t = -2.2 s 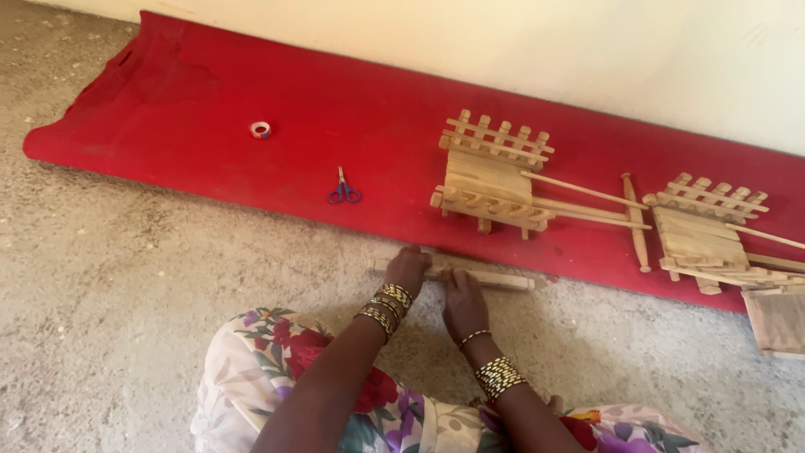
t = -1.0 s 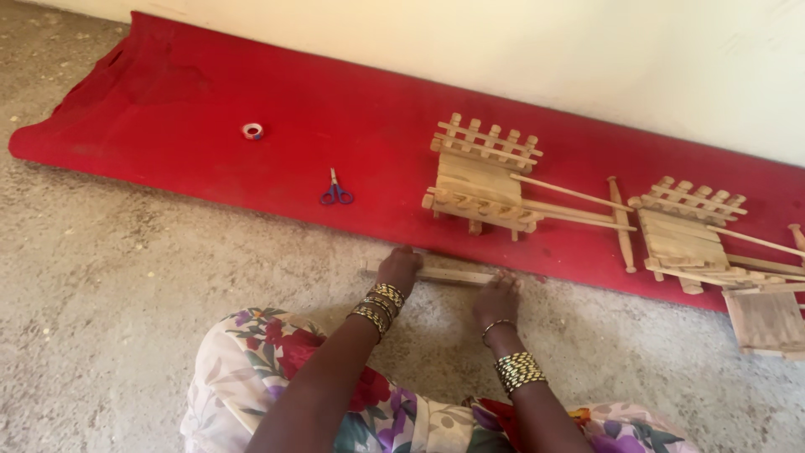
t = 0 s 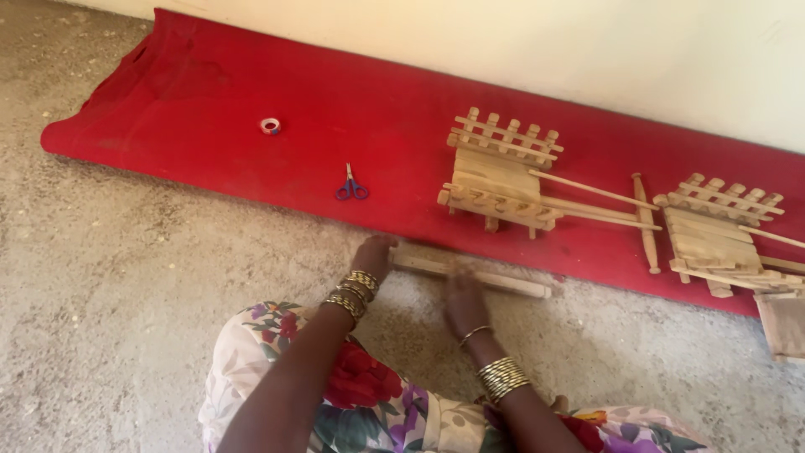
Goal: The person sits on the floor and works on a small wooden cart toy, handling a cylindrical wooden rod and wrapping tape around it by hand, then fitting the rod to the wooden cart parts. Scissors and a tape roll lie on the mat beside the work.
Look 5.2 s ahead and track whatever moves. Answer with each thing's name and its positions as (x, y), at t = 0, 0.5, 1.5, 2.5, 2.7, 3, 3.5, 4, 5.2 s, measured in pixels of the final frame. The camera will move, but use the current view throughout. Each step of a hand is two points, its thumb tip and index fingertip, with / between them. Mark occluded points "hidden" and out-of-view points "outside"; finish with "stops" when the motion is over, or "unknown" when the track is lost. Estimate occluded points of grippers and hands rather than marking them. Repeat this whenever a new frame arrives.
left hand: (389, 253)/(395, 244) (393, 253)/(393, 253) (398, 257)/(399, 252) (405, 256)/(410, 255) (405, 258)/(409, 255) (406, 262)/(408, 256) (413, 267)/(414, 259) (411, 270)/(414, 266) (423, 262)/(424, 263)
right hand: (455, 292)/(453, 260) (403, 284)/(395, 254) (457, 296)/(449, 267) (507, 289)/(515, 276) (515, 286)/(521, 285) (455, 310)/(446, 275) (497, 299)/(519, 279) (446, 316)/(435, 279) (497, 297)/(509, 275)

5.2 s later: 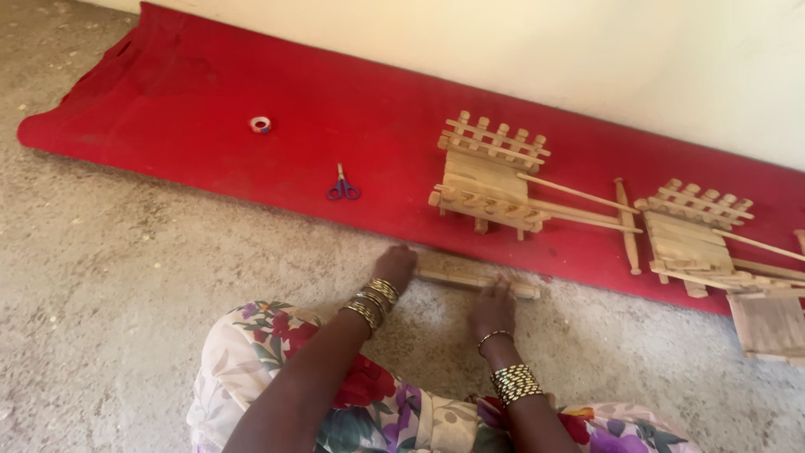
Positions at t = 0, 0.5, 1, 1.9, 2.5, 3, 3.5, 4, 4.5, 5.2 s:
left hand: (412, 263)/(413, 264) (445, 303)/(455, 272) (442, 297)/(454, 270) (422, 276)/(425, 270) (419, 275)/(422, 272) (420, 272)/(422, 273) (423, 274)/(423, 272) (378, 264)/(380, 261) (378, 264)/(380, 265) (386, 260)/(382, 251)
right hand: (485, 297)/(496, 276) (500, 296)/(524, 277) (484, 302)/(497, 282) (469, 300)/(476, 272) (454, 308)/(458, 284) (490, 306)/(504, 293) (438, 316)/(431, 277) (423, 310)/(433, 277) (408, 298)/(396, 265) (428, 309)/(429, 274)

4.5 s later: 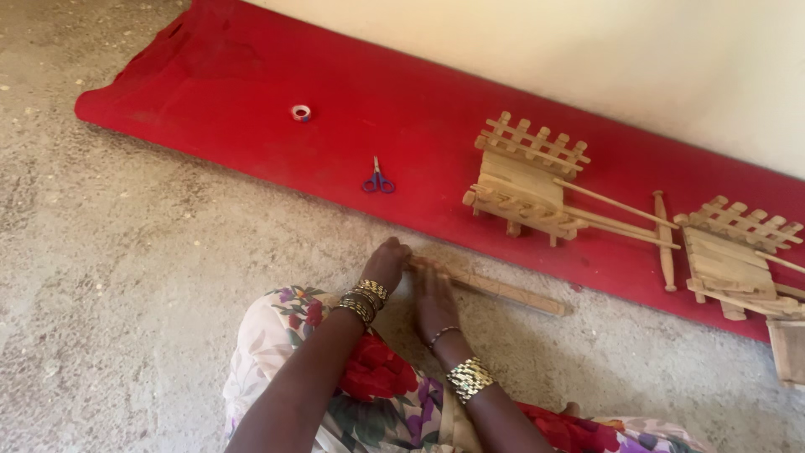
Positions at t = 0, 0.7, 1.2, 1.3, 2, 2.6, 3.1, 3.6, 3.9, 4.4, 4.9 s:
cylindrical wooden rod: (482, 284) (483, 285) (480, 287) (480, 288) (475, 283) (470, 276) stops
left hand: (401, 259)/(404, 259) (409, 256)/(407, 246) (435, 268)/(436, 262) (430, 270)/(430, 264) (427, 271)/(436, 261) (430, 271)/(438, 261) (447, 277)/(451, 270) (451, 285)/(449, 274) (452, 272)/(458, 269) (443, 272)/(445, 271) (438, 272)/(441, 269)
right hand: (429, 295)/(420, 261) (448, 308)/(452, 273) (492, 316)/(513, 290) (494, 314)/(510, 287) (497, 313)/(500, 289) (518, 284)/(519, 269) (498, 271)/(503, 262) (524, 274)/(521, 277) (484, 295)/(483, 287) (502, 291)/(503, 295) (512, 288)/(513, 291)

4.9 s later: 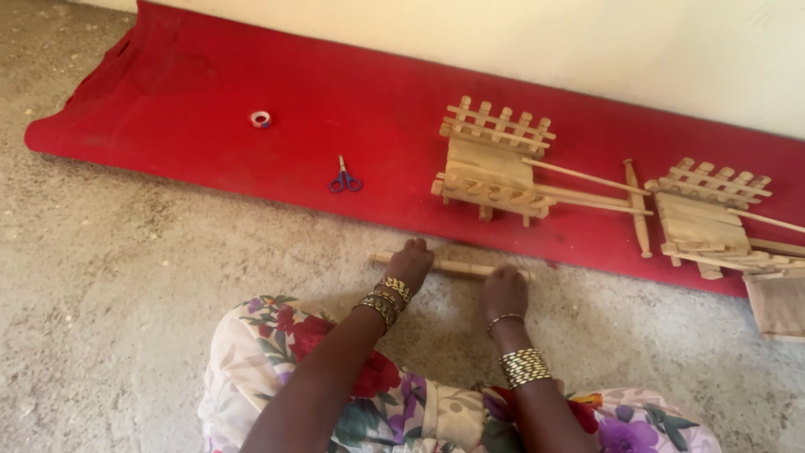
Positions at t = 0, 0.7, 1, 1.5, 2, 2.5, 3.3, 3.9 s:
left hand: (422, 264)/(425, 261) (428, 258)/(429, 252) (427, 258)/(428, 252) (425, 256)/(430, 252) (424, 256)/(429, 252) (426, 257)/(430, 254) (384, 246)/(383, 251) (384, 244)/(386, 243)
right hand: (497, 272)/(500, 276) (480, 277)/(490, 260) (449, 294)/(442, 256) (508, 270)/(519, 258) (469, 277)/(469, 272) (448, 287)/(448, 260) (418, 277)/(414, 251) (455, 280)/(458, 259)

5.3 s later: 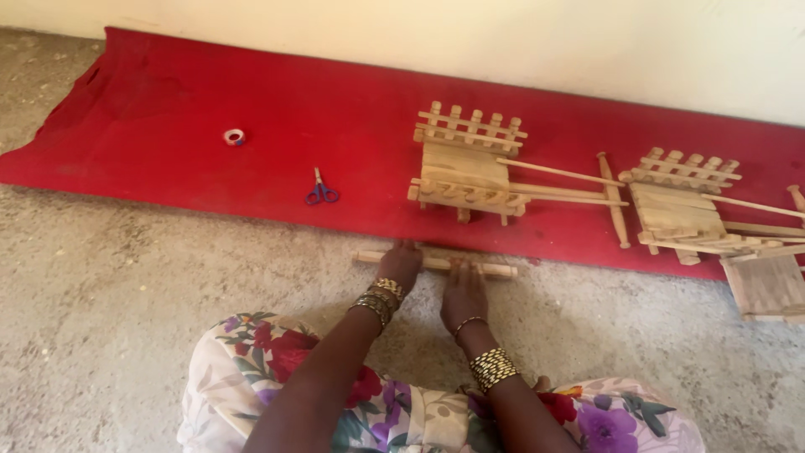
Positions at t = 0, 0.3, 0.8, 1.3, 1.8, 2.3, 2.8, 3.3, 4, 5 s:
cylindrical wooden rod: (435, 263) (434, 273) (437, 274) (437, 274) (439, 274) (424, 265) (423, 266) (420, 274) (438, 266) (448, 266)
left hand: (413, 264)/(414, 260) (414, 270)/(416, 264) (414, 271)/(414, 267) (418, 274)/(414, 267) (430, 280)/(429, 270) (416, 263)/(419, 252) (416, 266)/(419, 259) (407, 270)/(409, 266) (412, 265)/(416, 262) (392, 266)/(390, 265)
right hand: (455, 290)/(457, 257) (454, 294)/(465, 280) (441, 303)/(430, 274) (481, 282)/(496, 274) (457, 293)/(466, 275) (443, 296)/(445, 263) (463, 289)/(480, 264) (464, 296)/(480, 273) (493, 279)/(500, 269) (440, 281)/(448, 261)

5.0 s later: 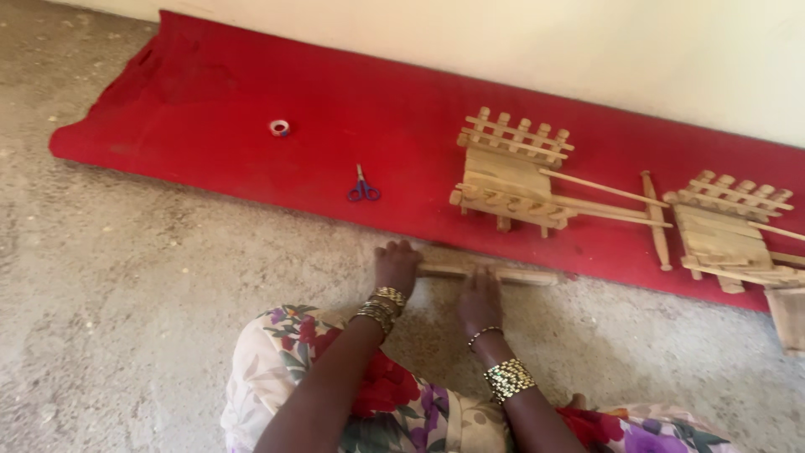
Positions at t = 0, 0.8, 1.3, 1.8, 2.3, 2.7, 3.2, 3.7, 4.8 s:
left hand: (418, 267)/(416, 265) (407, 261)/(414, 243) (417, 274)/(413, 261) (439, 271)/(438, 263) (433, 270)/(439, 261) (437, 272)/(445, 266) (441, 274)/(443, 272) (470, 279)/(471, 278) (463, 278)/(475, 279)
right hand: (464, 286)/(474, 267) (425, 288)/(414, 259) (521, 284)/(530, 261) (477, 299)/(485, 269) (517, 292)/(536, 278) (476, 306)/(486, 280) (527, 289)/(549, 270) (489, 302)/(491, 289) (496, 303)/(502, 291)

